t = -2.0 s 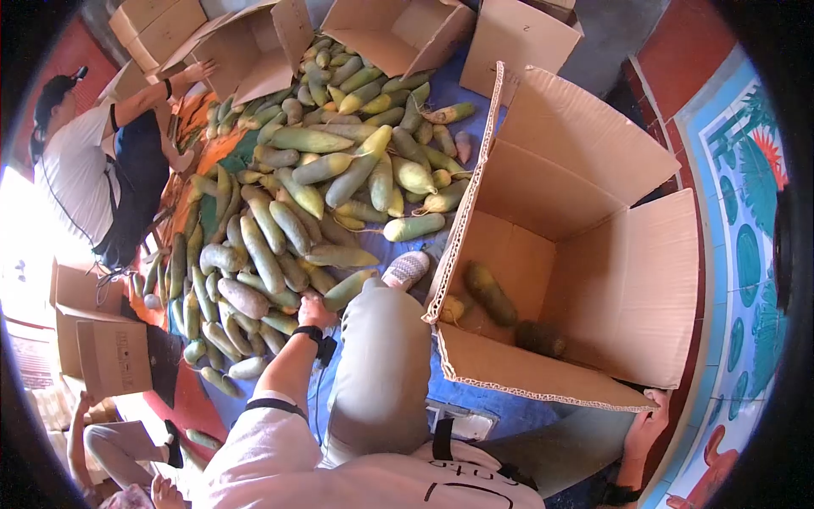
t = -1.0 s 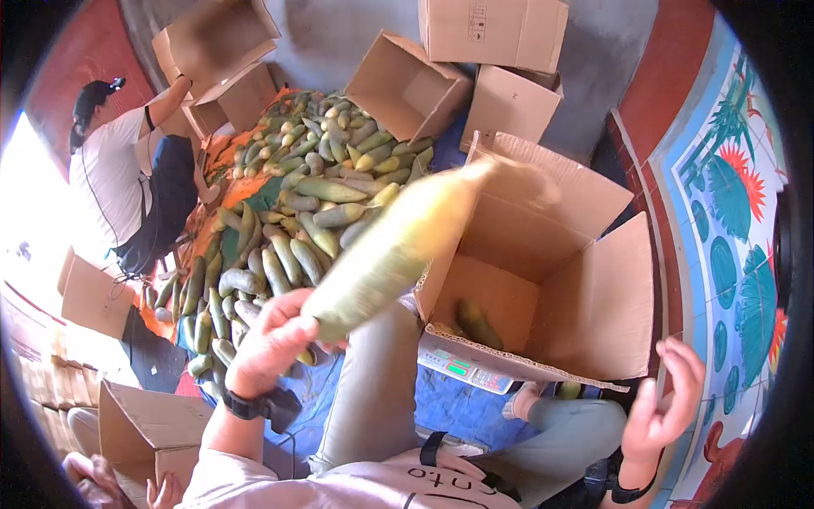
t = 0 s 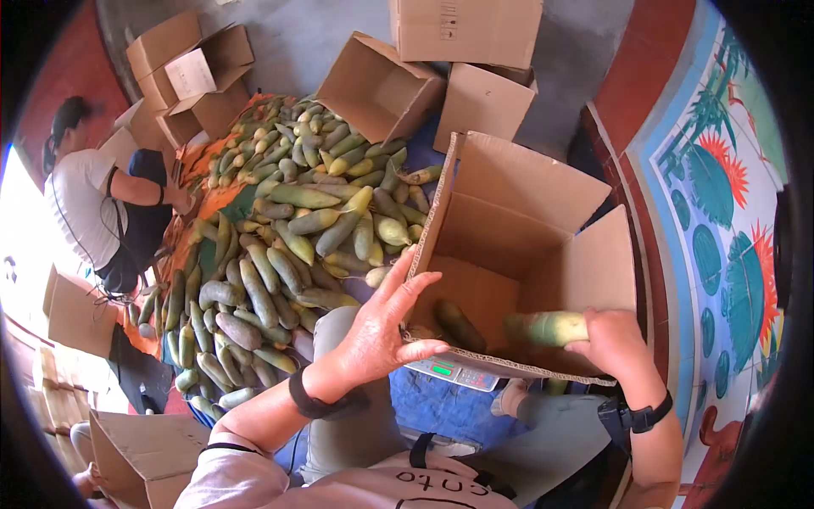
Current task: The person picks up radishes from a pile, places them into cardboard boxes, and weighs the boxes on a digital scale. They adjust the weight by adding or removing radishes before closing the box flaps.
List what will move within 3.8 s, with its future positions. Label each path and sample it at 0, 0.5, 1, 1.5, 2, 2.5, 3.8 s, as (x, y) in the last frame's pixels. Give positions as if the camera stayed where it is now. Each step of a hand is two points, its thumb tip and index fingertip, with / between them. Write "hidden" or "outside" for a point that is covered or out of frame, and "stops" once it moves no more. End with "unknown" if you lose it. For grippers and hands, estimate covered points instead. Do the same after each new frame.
open cardboard box: (521, 261) (504, 261) (515, 266) (513, 268) (509, 260) (516, 259) (520, 261)
green radish with yellow tip: (549, 328) (541, 347) (502, 318) stops
long tapered yellow-green radish: (326, 299) (326, 299) (326, 299) (326, 299) (326, 299) (326, 299) (317, 229)
left hand: (447, 349)/(433, 274) (449, 338)/(433, 283) (444, 341)/(426, 269) (338, 270)/(333, 229) (326, 277)/(322, 278) (313, 301)/(312, 289) (307, 284)/(308, 277)
right hand: (573, 350)/(592, 330) (563, 341)/(557, 339) (576, 349)/(578, 341) (562, 352)/(566, 343) stops

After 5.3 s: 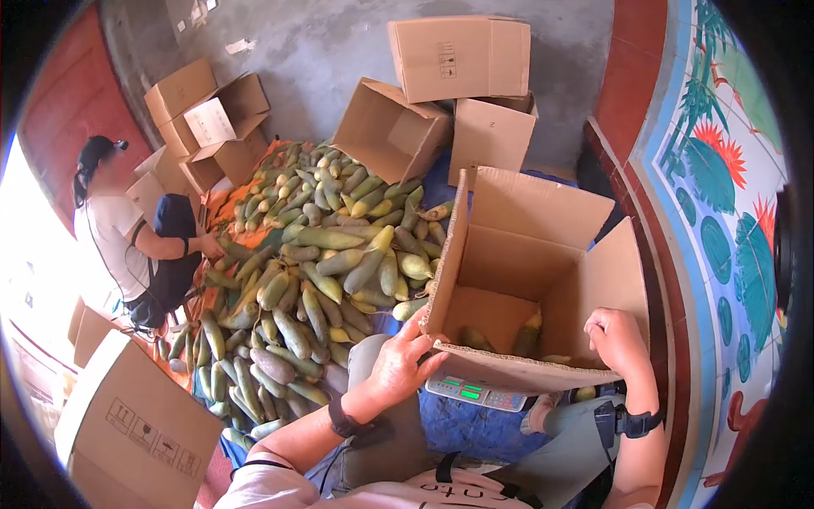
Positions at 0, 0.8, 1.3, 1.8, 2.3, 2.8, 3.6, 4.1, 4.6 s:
open cardboard box: (534, 286) (518, 285) (514, 275) (506, 273) (494, 269) (493, 267) (523, 280) stops
thick green radish: hidden hidden hidden hidden (327, 307) (323, 299) (423, 303) (535, 361) hidden
left hand: (442, 357)/(440, 338) (362, 316)/(363, 311) (346, 343)/(342, 338) (328, 326)/(318, 304) (322, 312)/(304, 291) (339, 322)/(325, 308) (419, 323)/(456, 300) (510, 377)/(548, 350) (519, 378)/(522, 332)
right hand: (587, 330)/(590, 335) (573, 350)/(576, 346) (576, 347)/(578, 345) (579, 351)/(580, 349) (575, 335)/(575, 333) (575, 332)/(573, 331) (560, 379)/(575, 343) (562, 386)/(573, 353) (593, 354)/(592, 353)

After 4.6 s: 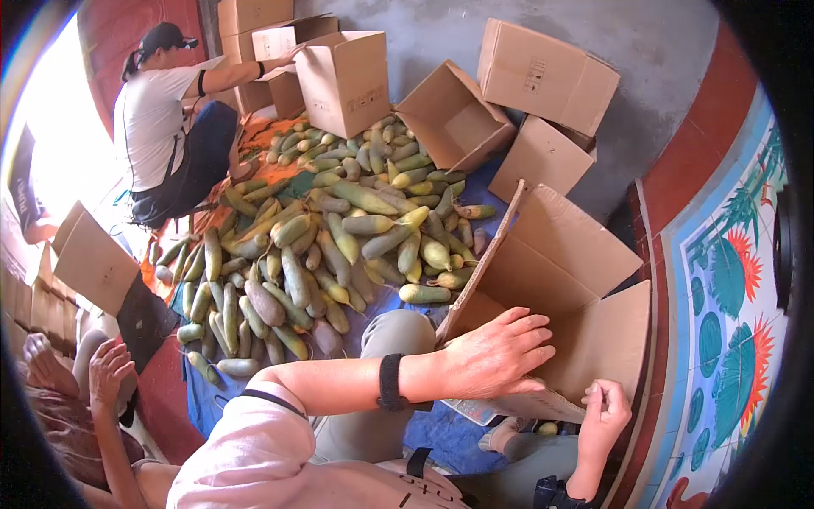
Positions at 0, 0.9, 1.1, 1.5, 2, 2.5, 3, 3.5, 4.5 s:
open cardboard box: (549, 305) (522, 297) (516, 287) (516, 288) (529, 304) (544, 347) (544, 347) (547, 325) (551, 310)
long grey-green radish: (295, 276) (295, 276) (293, 274) (301, 286) (307, 306) (426, 326) (547, 439) (615, 377) hidden
left hand: (537, 389)/(552, 347) (305, 295)/(288, 294) (307, 293)/(290, 295) (312, 304)/(311, 308) (303, 318)/(314, 325) (350, 399)/(396, 360) (454, 466)/(492, 421) (471, 355)/(485, 307) (464, 350)/(474, 325)
right hand: (594, 389)/(593, 388) (587, 385)/(583, 384) (587, 378)/(582, 379) (585, 382)/(580, 382) (580, 392)/(579, 390) (585, 402)/(598, 374) (647, 430)/(624, 397) (640, 400)/(648, 381) (585, 377)/(583, 381)

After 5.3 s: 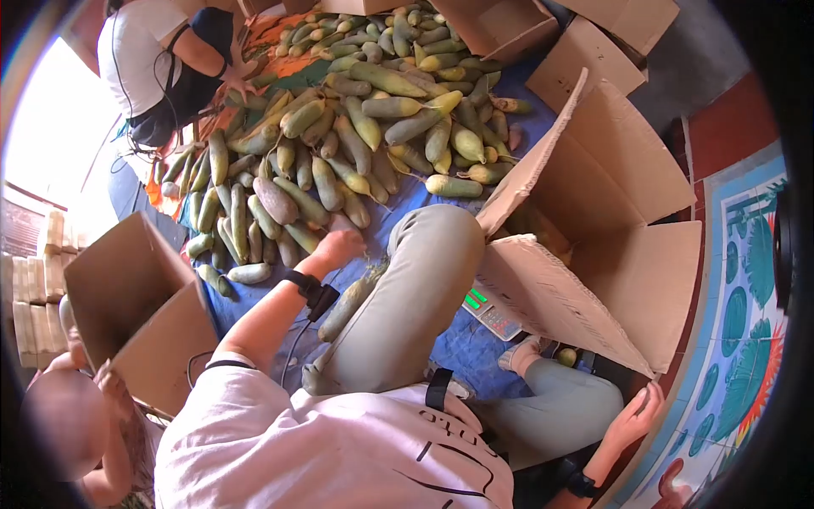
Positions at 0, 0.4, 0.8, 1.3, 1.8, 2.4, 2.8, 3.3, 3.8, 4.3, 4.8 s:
green radish with leaf stub: (346, 309) hidden hidden hidden (353, 248) (702, 139) (597, 245) hidden hidden hidden hidden
left hand: (363, 249)/(360, 239) (366, 294)/(363, 275) (369, 283)/(368, 275) (348, 300)/(346, 295) (338, 258)/(332, 259) (613, 6)/(603, 59) (634, 211)/(608, 218) (574, 213)/(565, 212) (370, 163)/(371, 163) (360, 282)/(362, 268) (374, 259)/(380, 251)
right hand: (647, 391)/(652, 384) (637, 392)/(637, 389) (637, 386)/(639, 383) (634, 386)/(634, 383) (632, 388)/(633, 385) (633, 392)/(636, 389) (633, 395)/(634, 392) (632, 393)/(634, 390) (631, 391)/(631, 389) (630, 387)/(629, 386) (632, 384)/(631, 386)

